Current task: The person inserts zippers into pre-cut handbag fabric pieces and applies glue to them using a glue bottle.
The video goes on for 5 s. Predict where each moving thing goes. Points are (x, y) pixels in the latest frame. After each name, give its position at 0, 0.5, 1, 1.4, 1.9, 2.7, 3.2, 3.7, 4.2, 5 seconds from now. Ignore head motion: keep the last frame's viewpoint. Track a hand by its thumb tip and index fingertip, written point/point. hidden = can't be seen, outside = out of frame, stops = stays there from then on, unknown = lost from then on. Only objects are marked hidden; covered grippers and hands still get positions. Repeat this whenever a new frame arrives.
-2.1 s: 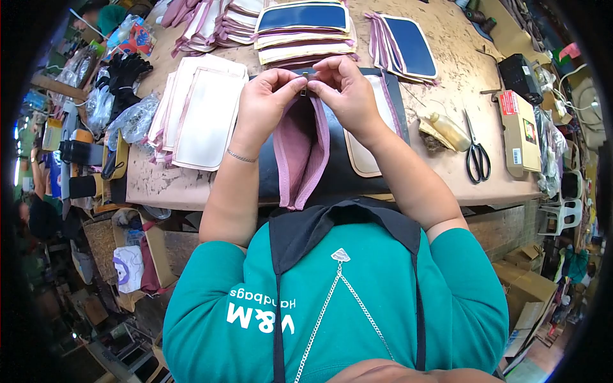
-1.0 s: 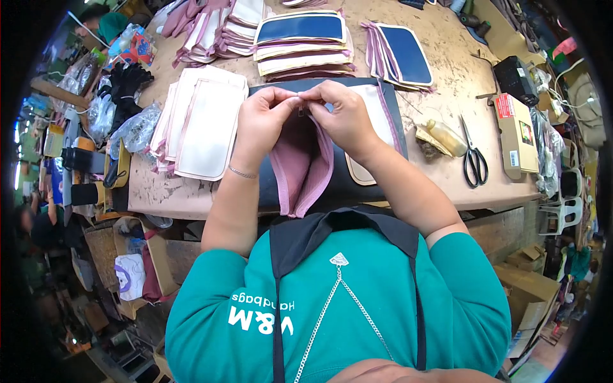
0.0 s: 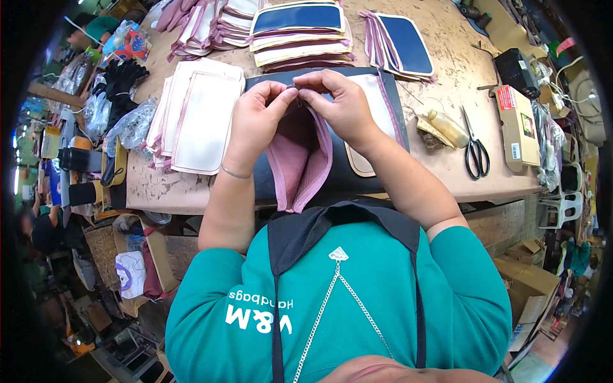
left hand: (292, 92)/(292, 95) (288, 94)/(288, 97) (288, 96)/(287, 97) (290, 93)/(289, 93) (290, 100)/(289, 98) (290, 100)/(291, 103) (291, 100)/(290, 101) (291, 102)/(291, 101) (290, 102)/(286, 103) (281, 106)/(283, 99)
right hand: (304, 93)/(300, 80) (301, 96)/(297, 85) (304, 95)/(299, 88) (301, 98)/(299, 83) (301, 100)/(296, 83) (301, 103)/(295, 89) (303, 103)/(297, 93) (303, 100)/(298, 88) (305, 104)/(298, 96) (295, 110)/(290, 100)

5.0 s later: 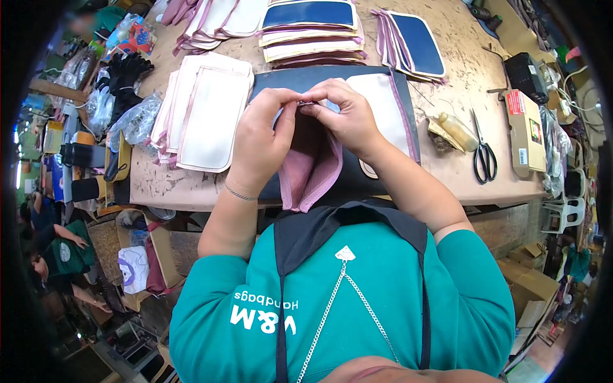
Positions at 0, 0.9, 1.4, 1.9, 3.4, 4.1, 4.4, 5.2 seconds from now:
cream pouch with pink zipper: (310, 156) (311, 158) (310, 155) (318, 140) (328, 100) (224, 15) stops
cream pouch with pink zipper: (387, 119) (387, 119) (387, 119) (387, 119) (387, 119) (387, 119) (382, 127) (363, 144)
left hand: (295, 106)/(297, 98) (294, 96)/(299, 93) (300, 89)/(304, 84) (304, 54)/(300, 68) (290, 117)/(288, 89) (200, 5)/(171, 20) (261, 45)/(252, 37) (379, 89)/(363, 76)
right hand: (308, 110)/(302, 100) (307, 108)/(305, 99) (311, 110)/(309, 96) (313, 89)/(317, 73) (397, 102)/(400, 92) (370, 139)/(370, 128) (400, 121)/(403, 107) (391, 108)/(391, 95)

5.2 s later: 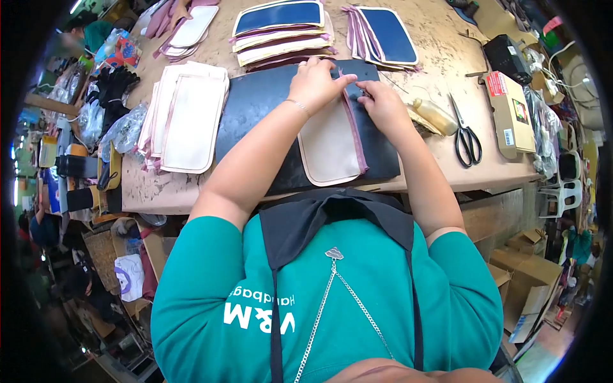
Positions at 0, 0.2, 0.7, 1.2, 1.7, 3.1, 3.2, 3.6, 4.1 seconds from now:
cream pouch with pink zipper: (331, 134) (335, 133) (292, 133) (294, 134) (297, 128) (295, 127) (296, 126) (291, 129) (289, 130)
small metal zipper slider: hidden hidden hidden (352, 88) (320, 77) (307, 71) (304, 70) (297, 69) (293, 70)
left hand: (346, 80)/(331, 69) (346, 75)/(343, 75) (294, 61)/(300, 63) (283, 66)/(284, 64) (293, 65)/(295, 61) (295, 64)/(286, 53) (294, 65)/(291, 54) (286, 64)/(290, 55) (283, 64)/(287, 56)
right hand: (360, 97)/(360, 85) (353, 87)/(355, 74) (316, 64)/(314, 65) (358, 93)/(355, 89) (319, 70)/(317, 66) (308, 61)/(303, 56) (306, 63)/(302, 57) (301, 62)/(298, 63) (294, 66)/(293, 66)

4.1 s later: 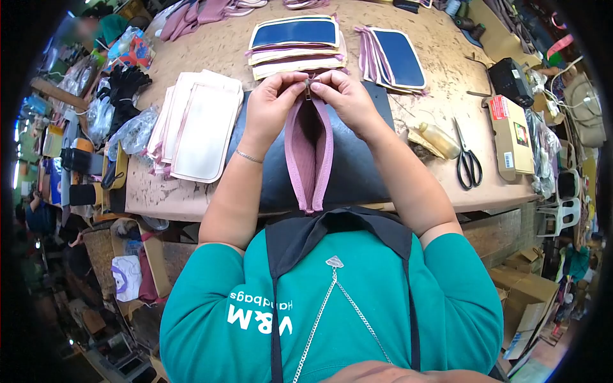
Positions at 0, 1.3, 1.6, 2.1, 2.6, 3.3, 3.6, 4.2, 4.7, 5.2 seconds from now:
cream pouch with pink zipper: (308, 151) (314, 151) (315, 152) (315, 153) (315, 151) (317, 151) (315, 152) (316, 153) (321, 157) (333, 156)
small metal zipper slider: (308, 89) (317, 87) (317, 88) (317, 89) (316, 89) (321, 96) (315, 98) hidden hidden (327, 94)
left hand: (301, 84)/(306, 77) (312, 86)/(299, 94) (313, 88)/(305, 94) (312, 89)/(298, 100) (312, 90)/(303, 96) (312, 88)/(306, 91) (309, 87)/(311, 84) (300, 92)/(307, 88) (322, 90)/(323, 89) (323, 79)/(320, 91)
right hand: (312, 87)/(310, 87) (322, 86)/(328, 76) (322, 86)/(324, 78) (323, 87)/(318, 76) (325, 88)/(318, 77) (328, 93)/(322, 84) (319, 90)/(314, 83) (317, 99)/(318, 91) (328, 106)/(334, 93) (330, 115)/(334, 110)

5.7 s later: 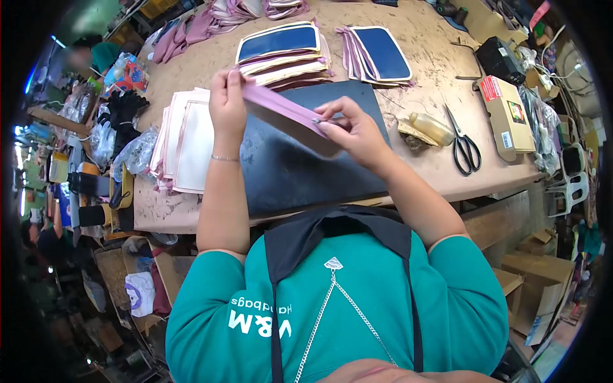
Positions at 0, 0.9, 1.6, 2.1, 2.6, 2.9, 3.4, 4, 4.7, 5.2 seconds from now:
squeeze bottle of yellow glue: (432, 129) (432, 129) (432, 129) (447, 116) (369, 147) (351, 147) (351, 134) (352, 132) (350, 137) (342, 164)
left hand: (234, 73)/(242, 78) (291, 121)/(281, 106) (297, 122)/(292, 118) (303, 128)/(299, 120) (299, 144)/(291, 120) (83, 194)/(77, 196) (70, 219)/(72, 216) (75, 182)/(69, 194) (113, 146)/(122, 137) (335, 137)/(340, 130)
right hand: (317, 139)/(322, 116) outside (429, 107)/(428, 93) (454, 124)/(445, 115) (385, 157)/(365, 142) (365, 155)/(349, 144) (365, 136)/(345, 140) (368, 135)/(345, 138) (364, 140)/(346, 137) (358, 170)/(346, 162)

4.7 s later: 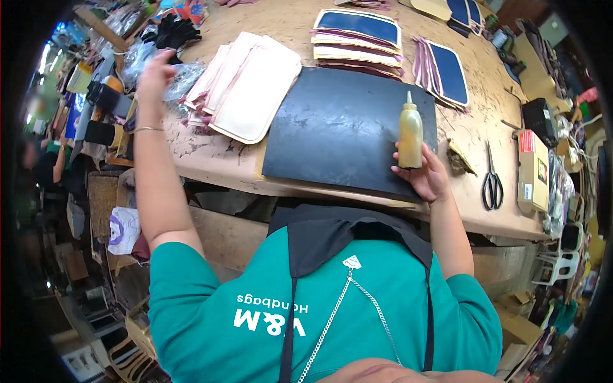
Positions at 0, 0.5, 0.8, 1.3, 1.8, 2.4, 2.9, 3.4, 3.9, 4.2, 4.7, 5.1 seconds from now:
squeeze bottle of yellow glue: (410, 136) (400, 159) (379, 158) (349, 134) (133, 116) (397, 217) (388, 221) (332, 179) (114, 137) (251, 122) (363, 202) (366, 210)
glue-crusted cardboard scrap: (459, 161) (459, 161) (459, 161) (456, 153) (456, 152) (445, 182) (457, 149) (442, 166) (410, 152) (421, 160) (478, 189) (429, 171)
left hand: (161, 56)/(173, 53) (405, 130)/(407, 126) (380, 118)/(389, 127) (334, 88)/(346, 92) (96, 100)/(104, 88) (424, 209)/(422, 193) (412, 231)/(411, 213) (362, 159)/(361, 139) (95, 104)/(87, 103) (267, 78)/(266, 63) (397, 191)/(388, 195) (400, 198)/(390, 201)
right hand: (425, 144)/(407, 135) (413, 169)/(400, 158) (459, 159)/(465, 145) (452, 153)/(456, 145) (450, 160)/(459, 143) (439, 193)/(459, 155) (461, 151)/(456, 130) (464, 166)/(437, 148) (425, 151)/(406, 132) (435, 160)/(419, 141) (505, 192)/(476, 166) (462, 178)/(431, 156)

